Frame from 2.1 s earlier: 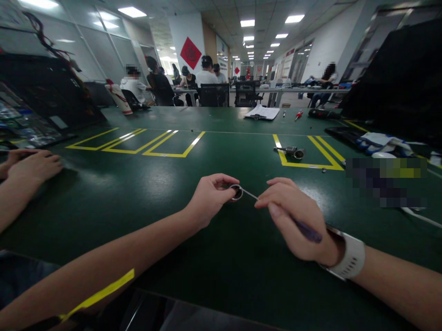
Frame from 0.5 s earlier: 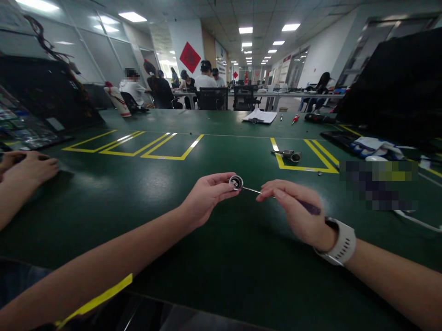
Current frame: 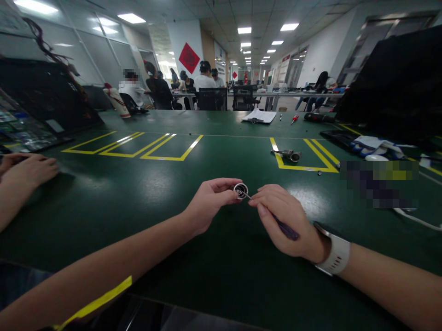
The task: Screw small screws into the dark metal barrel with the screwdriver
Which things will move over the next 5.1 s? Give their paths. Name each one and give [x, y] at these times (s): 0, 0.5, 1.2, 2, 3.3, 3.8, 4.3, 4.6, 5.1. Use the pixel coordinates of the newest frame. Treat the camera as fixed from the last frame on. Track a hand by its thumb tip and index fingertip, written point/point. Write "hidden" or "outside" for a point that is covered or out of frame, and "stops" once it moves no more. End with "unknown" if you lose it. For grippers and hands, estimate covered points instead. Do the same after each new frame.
dark metal barrel: [240, 191] [235, 196] [230, 185] [226, 181] [234, 183] [236, 181] [235, 181] [237, 185] [235, 182]
purple-handled screwdriver: [273, 218] [271, 223] [269, 198] [258, 191] [265, 188] [266, 184] [266, 184] [269, 190] [266, 186]
left hand: [243, 194]/[243, 183] [239, 193]/[243, 188] [234, 192]/[236, 178] [237, 187]/[229, 186] [241, 186]/[236, 186] stops
right hand: [261, 211]/[248, 212] [259, 217]/[245, 218] [260, 192]/[251, 199] [250, 191]/[245, 193] [256, 185]/[251, 192] [266, 179]/[261, 184] [266, 180]/[261, 184] [260, 187]/[256, 193] [263, 182]/[260, 185]

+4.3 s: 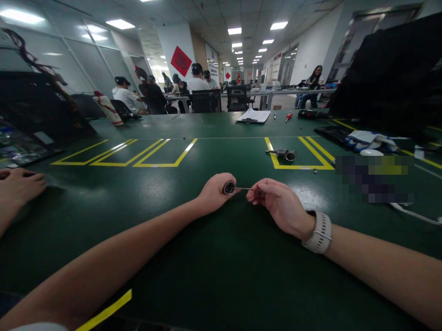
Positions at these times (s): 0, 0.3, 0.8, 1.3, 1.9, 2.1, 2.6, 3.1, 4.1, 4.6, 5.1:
dark metal barrel: [229, 188] [232, 192] [229, 189] [230, 189] [227, 185] [227, 183] [226, 182] [216, 170] [217, 178] stops
purple-handled screwdriver: [260, 190] [263, 197] [260, 193] [261, 192] [259, 191] [259, 191] [259, 189] [250, 195] [243, 193] [239, 187] [241, 188]
left hand: [239, 190]/[232, 190] [237, 192]/[234, 193] [238, 190]/[233, 191] [237, 191]/[233, 191] [233, 186]/[230, 188] [232, 186]/[230, 187] [234, 185]/[229, 186] [221, 176]/[219, 169] [227, 183]/[220, 182] stops
right hand: [259, 186]/[255, 191] [254, 194]/[250, 201] [256, 189]/[253, 193] [260, 187]/[256, 192] [261, 186]/[259, 191] [261, 187]/[258, 193] [260, 186]/[256, 191] [247, 198]/[240, 198] [235, 195]/[231, 198] [232, 185]/[227, 187] [238, 184]/[233, 190]

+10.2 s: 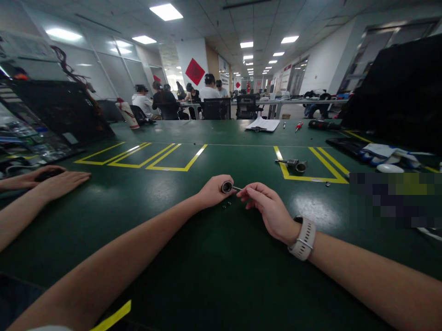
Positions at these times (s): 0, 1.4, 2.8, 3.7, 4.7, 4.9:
dark metal barrel: [227, 187] [226, 189] [227, 189] [226, 189] [206, 170] [211, 172]
purple-handled screwdriver: [251, 192] [254, 195] [252, 197] [253, 198] [222, 234] [248, 236]
left hand: [235, 191]/[230, 190] [236, 192]/[230, 192] [234, 192]/[230, 193] [232, 192]/[229, 192] [220, 170]/[210, 172] [224, 171]/[214, 175]
right hand: [248, 189]/[243, 193] [253, 189]/[250, 195] [253, 192]/[251, 199] [251, 193]/[249, 201] [228, 240]/[213, 242] [250, 244]/[238, 247]

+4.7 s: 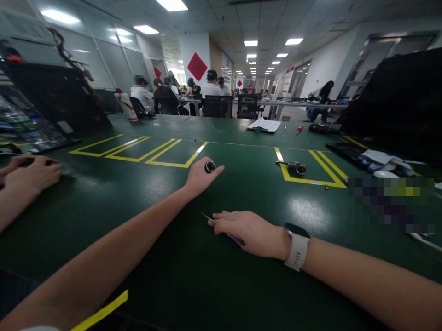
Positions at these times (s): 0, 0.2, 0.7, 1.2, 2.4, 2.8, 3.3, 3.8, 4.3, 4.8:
dark metal barrel: [209, 167] [214, 169] [232, 184] [231, 187] [235, 185] [234, 188] [240, 187] [241, 186] [241, 188] [241, 191]
purple-handled screwdriver: [224, 232] [250, 235] [263, 213] [268, 213] [281, 178] [279, 180] [277, 185] [274, 198] [267, 205] [265, 209]
left hand: [223, 168]/[213, 170] [227, 170]/[217, 173] [245, 187]/[236, 185] [242, 189]/[233, 187] [241, 191]/[241, 180] [240, 195]/[243, 182] [243, 193]/[245, 179] [242, 193]/[243, 180] [244, 192]/[244, 182] [243, 191]/[244, 184]
right hand: [230, 238]/[215, 240] [252, 243]/[241, 246] [264, 221]/[254, 224] [268, 220]/[258, 223] [271, 172]/[274, 179] [268, 175]/[270, 183] [262, 181]/[265, 190] [258, 196]/[256, 198] [254, 202]/[249, 202] [251, 206]/[246, 205]

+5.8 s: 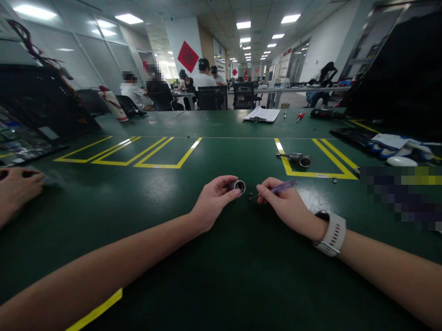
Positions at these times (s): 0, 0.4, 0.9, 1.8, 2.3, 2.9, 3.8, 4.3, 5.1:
dark metal barrel: [238, 187] [236, 188] [239, 192] [236, 195] [237, 196] [237, 197] [234, 188] stops
purple-handled screwdriver: [275, 190] [279, 206] [270, 211] [266, 221] [266, 223] [266, 225] [285, 192] [274, 186] [283, 191]
left hand: [241, 192]/[238, 179] [240, 192]/[239, 179] [241, 196]/[242, 185] [239, 195]/[242, 185] [239, 195]/[243, 187] [240, 195]/[244, 187] [239, 196]/[237, 178] stops
right hand: [257, 187]/[259, 198] [259, 199]/[254, 203] [251, 206]/[246, 206] [248, 213]/[245, 214] [247, 215]/[244, 214] [248, 215]/[244, 215] [266, 183]/[262, 192] [258, 180]/[259, 189] [264, 185]/[259, 193]

